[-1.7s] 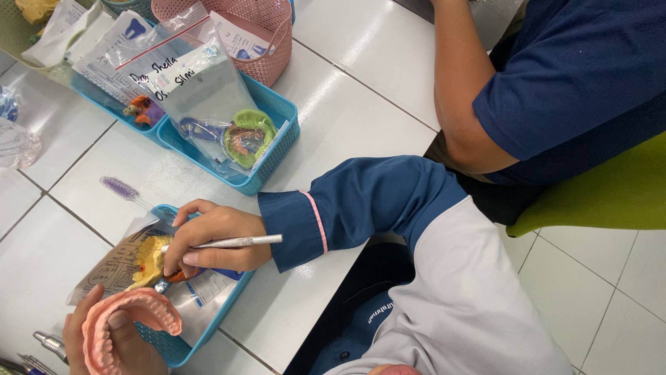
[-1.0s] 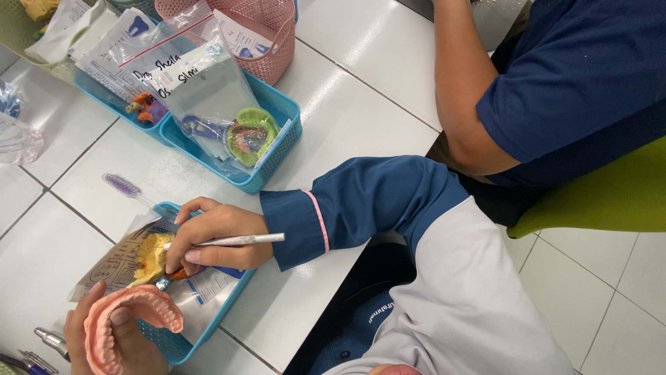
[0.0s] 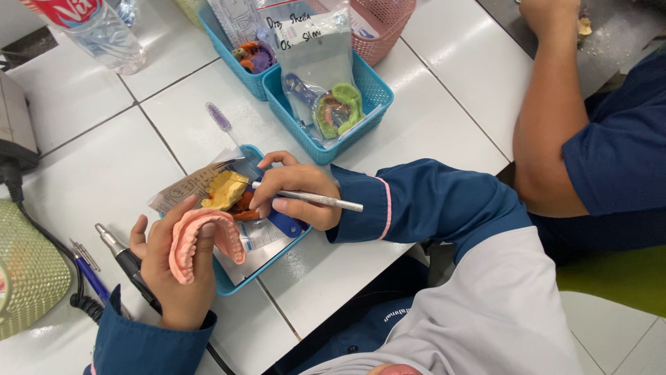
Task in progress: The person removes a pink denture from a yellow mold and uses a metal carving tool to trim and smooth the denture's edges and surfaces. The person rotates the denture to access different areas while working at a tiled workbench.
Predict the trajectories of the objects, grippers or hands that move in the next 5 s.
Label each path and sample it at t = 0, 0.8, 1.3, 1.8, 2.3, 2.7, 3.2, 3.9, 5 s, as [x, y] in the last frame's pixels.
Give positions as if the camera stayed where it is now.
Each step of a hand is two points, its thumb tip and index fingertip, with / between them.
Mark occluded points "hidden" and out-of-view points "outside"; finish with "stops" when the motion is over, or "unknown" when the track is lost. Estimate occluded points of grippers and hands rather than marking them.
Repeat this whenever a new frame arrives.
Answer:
metal carving knife: [305, 197] [300, 201] [298, 203] [296, 204] [298, 202] [304, 197] [307, 199] [297, 199] [292, 202]
left hand: [212, 222]/[193, 202] [227, 228]/[197, 198] [218, 228]/[186, 221] [218, 228]/[187, 223] [217, 229]/[189, 224] [218, 228]/[181, 219] [216, 227]/[182, 219] [211, 231]/[177, 224] [208, 235]/[174, 225]
right hand: [281, 203]/[260, 206] [284, 210]/[261, 209] [282, 211]/[259, 212] [277, 212]/[256, 214] [282, 208]/[257, 205] [286, 197]/[258, 185] [282, 207]/[257, 196] [273, 210]/[258, 200] [269, 215]/[256, 202]

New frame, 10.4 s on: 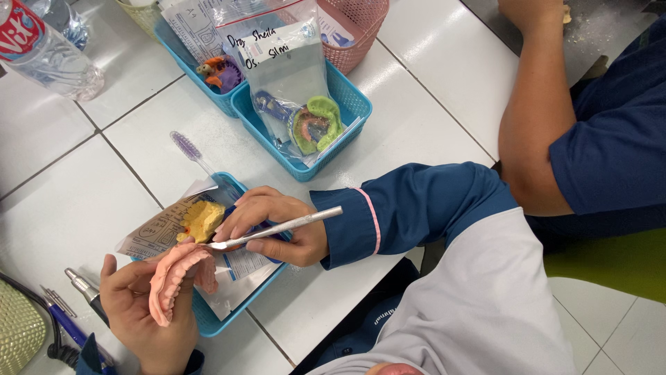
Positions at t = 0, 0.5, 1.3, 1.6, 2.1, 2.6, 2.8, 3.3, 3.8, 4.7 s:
pink denture model: [180, 273] [180, 273] [180, 272] [179, 270] [184, 267] [186, 267] [186, 267] [185, 267] [191, 265] [223, 239]
metal carving knife: [275, 228] [275, 228] [275, 228] [277, 226] [283, 229] [276, 228] [274, 228] [276, 227] [278, 226] [320, 224]
left hand: [187, 265]/[151, 266] [188, 265]/[150, 266] [188, 265]/[149, 265] [188, 266]/[156, 263] [190, 265]/[162, 263] [190, 264]/[164, 265] [190, 264]/[165, 265] [189, 264]/[165, 265] [192, 263]/[172, 260] [244, 237]/[215, 224]

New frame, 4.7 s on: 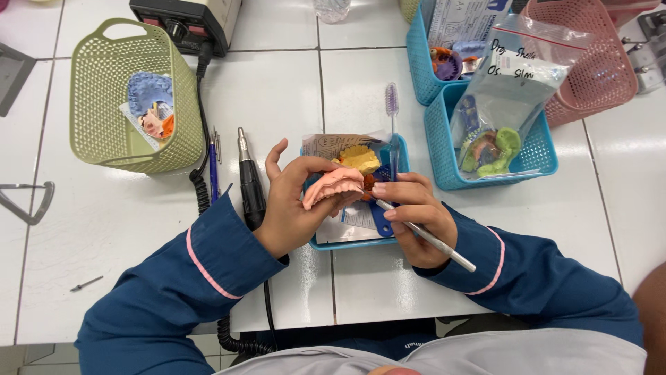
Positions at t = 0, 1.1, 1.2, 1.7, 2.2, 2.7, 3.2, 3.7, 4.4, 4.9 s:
pink denture model: [334, 186] [329, 200] [329, 200] [328, 199] [333, 207] [333, 218] [326, 220] [328, 220] [315, 223] [309, 215]
metal carving knife: [421, 231] [407, 240] [406, 240] [410, 238] [426, 215] [397, 216] [386, 214] [386, 215] [372, 215] [372, 211]
left hand: [349, 196]/[338, 171] [345, 210]/[346, 190] [345, 210]/[344, 189] [344, 207]/[345, 186] [345, 213]/[353, 197] [345, 229]/[357, 214] [332, 229]/[346, 209] [334, 231]/[349, 208] [320, 225]/[333, 211] [318, 226]/[326, 202]
right hand: [393, 216]/[392, 213] [384, 223]/[385, 222] [384, 224]/[384, 221] [384, 220]/[383, 218] [397, 207]/[392, 205] [365, 217]/[365, 209] [353, 220]/[357, 210] [355, 219]/[354, 207] [344, 217]/[339, 210] [339, 219]/[339, 207]

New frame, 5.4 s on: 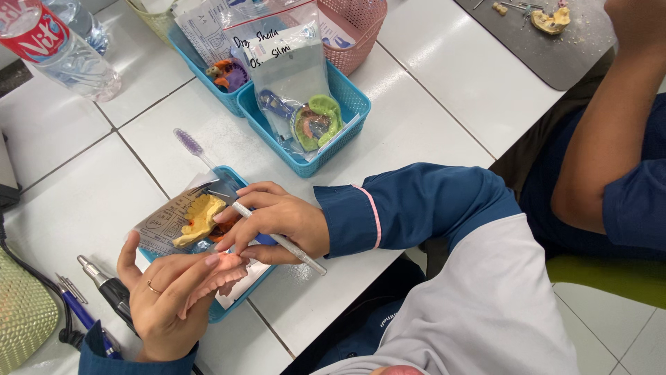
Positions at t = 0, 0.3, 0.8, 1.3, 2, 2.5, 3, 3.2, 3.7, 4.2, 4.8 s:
metal carving knife: [268, 231] [269, 222] [277, 223] [276, 225] [274, 228] [275, 228] [325, 197] [333, 188] [333, 192] [288, 222] [290, 226]
left hand: [232, 278]/[218, 257] [223, 272]/[197, 253] [219, 273]/[199, 257] [221, 276]/[200, 260] [222, 276]/[199, 259] [220, 276]/[197, 260] [225, 271]/[210, 255] [236, 268]/[221, 248] [237, 267]/[222, 248] [213, 269]/[187, 257] [219, 265]/[198, 258]
right hand: [249, 262]/[238, 253] [262, 229]/[241, 238] [270, 231]/[250, 238] [267, 237]/[247, 240] [265, 240]/[245, 242] [271, 246]/[247, 241] [293, 224]/[300, 212] [303, 215]/[309, 203] [303, 216]/[310, 209] [269, 238]/[264, 240] [269, 244]/[251, 233]

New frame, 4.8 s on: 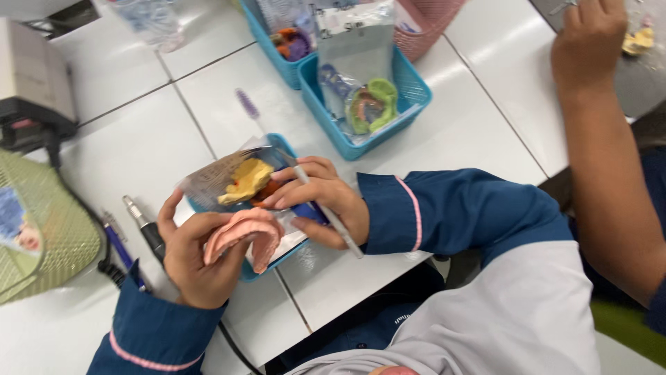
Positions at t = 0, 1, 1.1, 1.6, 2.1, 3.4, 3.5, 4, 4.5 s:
pink denture model: [245, 231] [265, 230] [266, 231] [260, 231] [249, 228] [252, 228] stops
metal carving knife: [323, 205] [354, 227] [354, 228] [356, 229] [361, 233] [359, 228] [359, 227] [359, 227] [360, 239]
left hand: [246, 230]/[229, 219] [287, 231]/[247, 222] [289, 235]/[248, 222] [275, 231]/[238, 220] [256, 226]/[222, 226] [265, 226]/[227, 225] [268, 227]/[225, 226] [266, 224]/[232, 222] [259, 221]/[225, 219]
right hand: [298, 219]/[285, 204] [326, 229]/[328, 221] [327, 232]/[329, 224] [329, 228]/[330, 224] [330, 230]/[330, 229] [332, 238]/[330, 222] [333, 238]/[330, 224] [335, 236]/[333, 223] [333, 238]/[331, 235]

